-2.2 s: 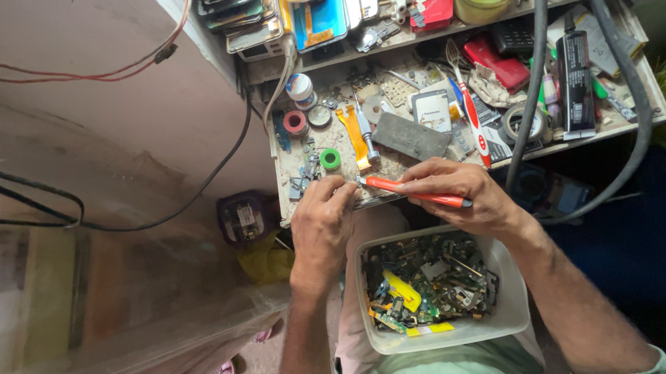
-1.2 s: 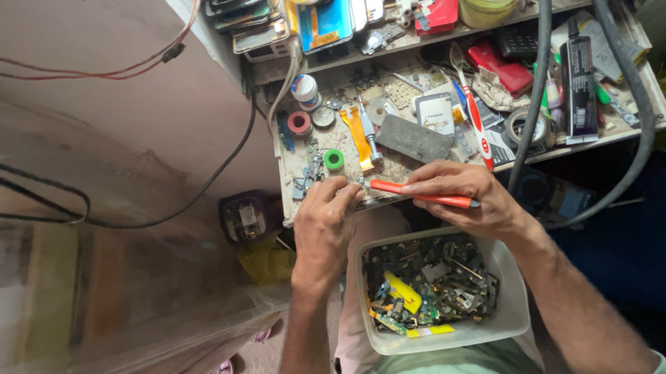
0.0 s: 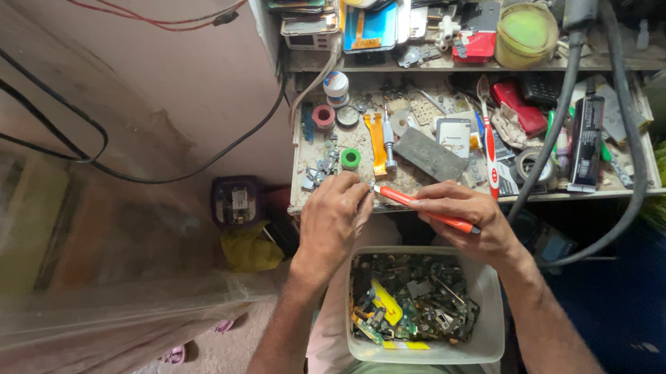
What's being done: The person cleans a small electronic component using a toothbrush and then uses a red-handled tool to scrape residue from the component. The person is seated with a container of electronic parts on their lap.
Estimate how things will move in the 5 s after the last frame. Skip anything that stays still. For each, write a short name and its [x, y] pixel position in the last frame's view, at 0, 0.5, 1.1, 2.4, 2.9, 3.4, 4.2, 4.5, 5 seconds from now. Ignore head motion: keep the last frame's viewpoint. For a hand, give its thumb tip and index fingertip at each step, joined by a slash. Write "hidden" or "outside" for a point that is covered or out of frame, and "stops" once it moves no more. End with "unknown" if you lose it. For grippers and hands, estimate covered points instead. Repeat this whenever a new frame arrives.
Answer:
red-handled scraper knife: [426, 210] [428, 208] [428, 209] [427, 208] [436, 201] [439, 195] [453, 205] [448, 203] [435, 206]
right hand: [427, 221]/[414, 203] [427, 220]/[414, 202] [427, 220]/[415, 203] [427, 219]/[414, 202] [427, 209]/[419, 192] [446, 196]/[423, 181] [461, 220]/[454, 203] [456, 214]/[452, 202] [439, 216]/[438, 202]

